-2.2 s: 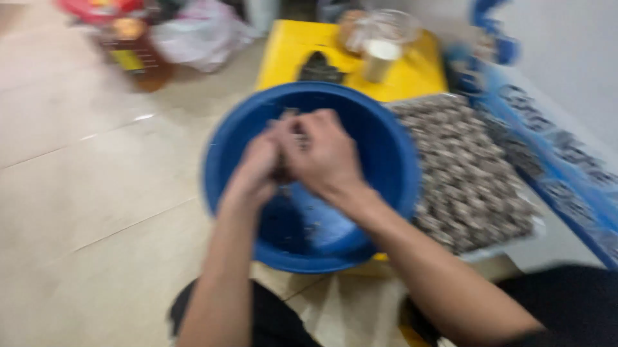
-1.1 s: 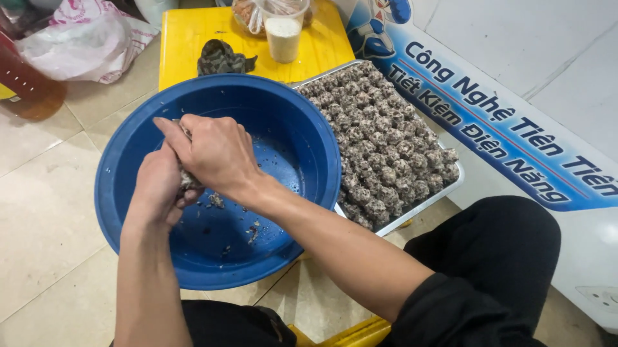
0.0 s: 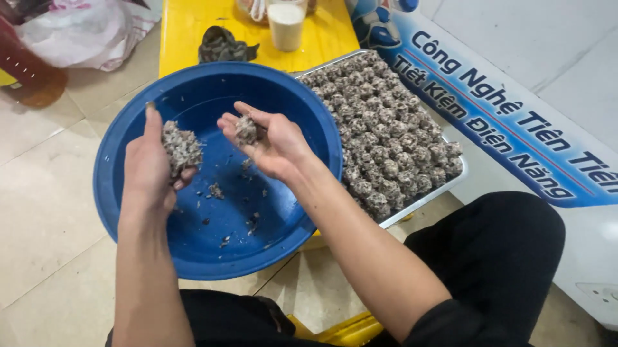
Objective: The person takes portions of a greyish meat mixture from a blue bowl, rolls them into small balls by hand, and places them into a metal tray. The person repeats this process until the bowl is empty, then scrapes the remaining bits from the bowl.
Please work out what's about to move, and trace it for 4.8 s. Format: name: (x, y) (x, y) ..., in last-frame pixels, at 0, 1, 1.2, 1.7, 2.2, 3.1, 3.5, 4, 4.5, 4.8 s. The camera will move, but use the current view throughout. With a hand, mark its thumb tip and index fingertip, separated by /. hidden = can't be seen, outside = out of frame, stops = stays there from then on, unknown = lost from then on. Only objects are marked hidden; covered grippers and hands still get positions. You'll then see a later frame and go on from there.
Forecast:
lump of greyish meat mixture: (181, 149) (181, 148) (179, 148) (187, 149) (208, 158) (197, 140) (192, 151) (184, 151) (180, 139) (163, 138)
small greyish meatball: (246, 130) (259, 139) (243, 128) (398, 136) (420, 167) hidden hidden hidden hidden hidden
left hand: (152, 105)/(184, 144) (152, 104)/(188, 146) (149, 104)/(185, 148) (159, 107)/(196, 145) (200, 122)/(224, 147) (186, 118)/(211, 133) (179, 120)/(212, 139) (176, 117)/(203, 139) (172, 114)/(181, 116) (145, 107)/(172, 108)
right hand: (252, 108)/(235, 106) (247, 92)/(256, 122) (250, 105)/(229, 108) (389, 120)/(390, 136) (422, 176)/(419, 161) (184, 105)/(189, 122) (173, 105)/(197, 133) (172, 96)/(192, 122) (185, 97)/(185, 98) (230, 99)/(213, 103)

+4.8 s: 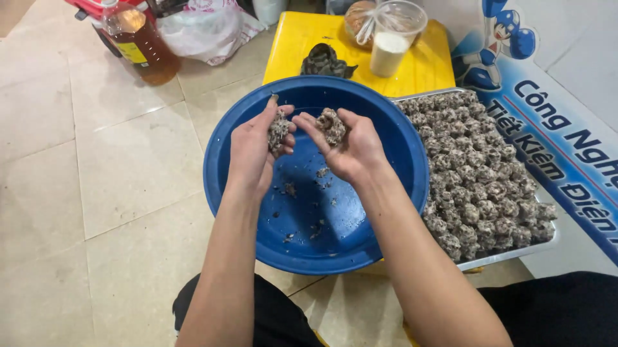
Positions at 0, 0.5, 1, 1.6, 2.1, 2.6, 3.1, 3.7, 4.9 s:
lump of greyish meat mixture: (279, 132) (278, 135) (280, 136) (284, 138) (282, 139) (285, 137) (285, 137) (292, 140) (329, 135)
small greyish meatball: (331, 126) (348, 129) (346, 120) (334, 126) (340, 126) (348, 125) (387, 132) (526, 225) hidden
left hand: (277, 103)/(292, 109) (278, 103)/(295, 112) (280, 105)/(294, 114) (289, 106)/(298, 113) (289, 106)/(299, 114) (290, 105)/(299, 113) (289, 106)/(299, 116) (300, 110)/(313, 122) (287, 113)/(301, 146)
right hand: (337, 111)/(321, 111) (353, 89)/(342, 113) (349, 103)/(332, 104) (345, 104)/(328, 103) (349, 94)/(335, 114) (348, 88)/(343, 114) (385, 96)/(384, 118) (522, 230)/(532, 211) (314, 139)/(312, 131)

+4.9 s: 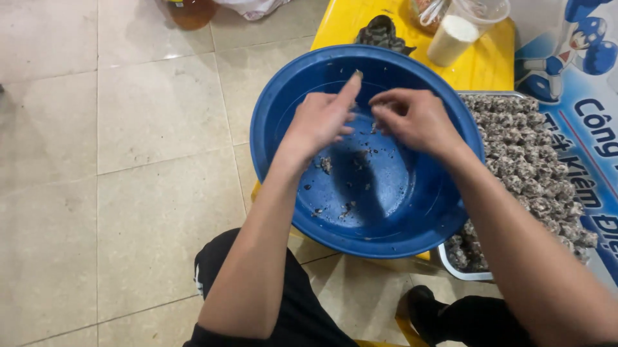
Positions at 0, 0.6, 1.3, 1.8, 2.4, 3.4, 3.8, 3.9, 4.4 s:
lump of greyish meat mixture: (386, 112) (389, 116) (391, 121) (383, 119) (397, 112) (417, 100) (428, 114) (426, 116) (382, 109)
left hand: (360, 77)/(358, 117) (354, 94)/(346, 108) (361, 75)/(367, 89) (368, 80)/(373, 113) (366, 71)/(367, 87) (360, 76)/(352, 61) (359, 72)/(347, 66) (360, 76)/(348, 68) (347, 78)/(349, 62)
right hand: (371, 112)/(368, 104) (318, 169)/(319, 165) (386, 88)/(377, 102) (369, 88)/(363, 87) (398, 86)/(381, 98) (427, 81)/(413, 81) (433, 74)/(426, 99) (430, 72)/(429, 104) (356, 118)/(361, 111)

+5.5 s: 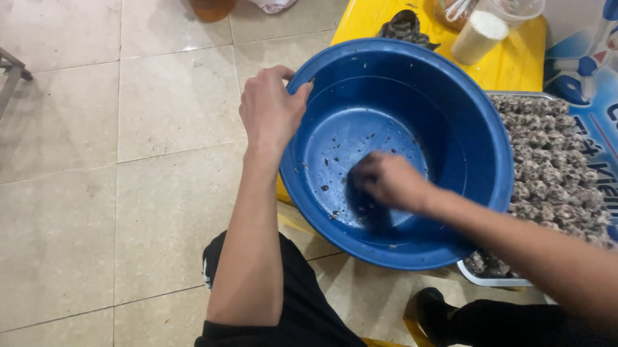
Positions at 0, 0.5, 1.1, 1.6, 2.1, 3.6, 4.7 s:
blue plastic bowl: (395, 153) (407, 139) (402, 141) (405, 141) (405, 139) (419, 137) (411, 140)
left hand: (309, 81)/(296, 80) (325, 56)/(313, 46) (326, 63)/(315, 48) (312, 48)/(314, 36) (310, 49)/(311, 35) (328, 56)/(331, 36) (325, 50)/(333, 34)
right hand: (361, 183)/(352, 179) (366, 176)/(359, 169) (369, 182)/(359, 170) (394, 65)/(405, 71) (401, 170)/(405, 152) (375, 202)/(358, 188) (418, 175)/(408, 173)

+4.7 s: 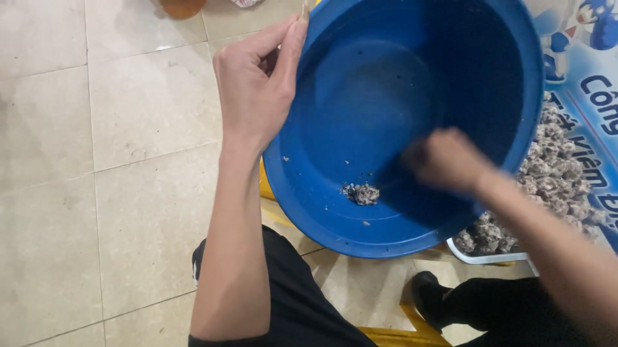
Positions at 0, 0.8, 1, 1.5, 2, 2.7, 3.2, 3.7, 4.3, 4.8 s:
blue plastic bowl: (402, 112) (438, 119) (446, 119) (417, 106) (382, 117) stops
lump of greyish meat mixture: (364, 195) (346, 191) (328, 182) (340, 148) hidden hidden (365, 103) (369, 113) (374, 108) (386, 97)
left hand: (305, 28)/(312, 12) (341, 30)/(335, 66) (347, 33)/(346, 68) (283, 27)/(287, 43) (363, 109)/(363, 91) (393, 83)/(394, 28) (340, 36)/(323, 5) (351, 44)/(334, 20) (353, 50)/(333, 22) (350, 48)/(329, 23)
right hand: (406, 158)/(397, 157) (349, 180)/(345, 181) (328, 176)/(325, 172) (345, 135)/(331, 131) (341, 97)/(330, 91) (365, 66)/(359, 66) (369, 59)/(366, 75) (379, 67)/(379, 91) (389, 75)/(379, 86) (394, 62)/(389, 85)

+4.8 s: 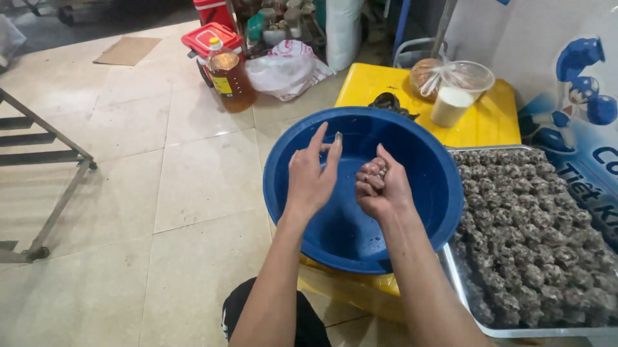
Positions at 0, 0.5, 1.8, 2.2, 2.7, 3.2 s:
lump of greyish meat mixture: (379, 173) (384, 178) outside outside hidden hidden
left hand: (338, 142)/(327, 124) (334, 140)/(326, 123) (356, 139)/(343, 125) (360, 145)/(350, 133) (367, 152)/(354, 137) (383, 163)/(375, 140)
right hand: (384, 147)/(380, 164) (391, 143)/(386, 161) outside outside (585, 204)/(578, 198) (578, 202)/(567, 192)

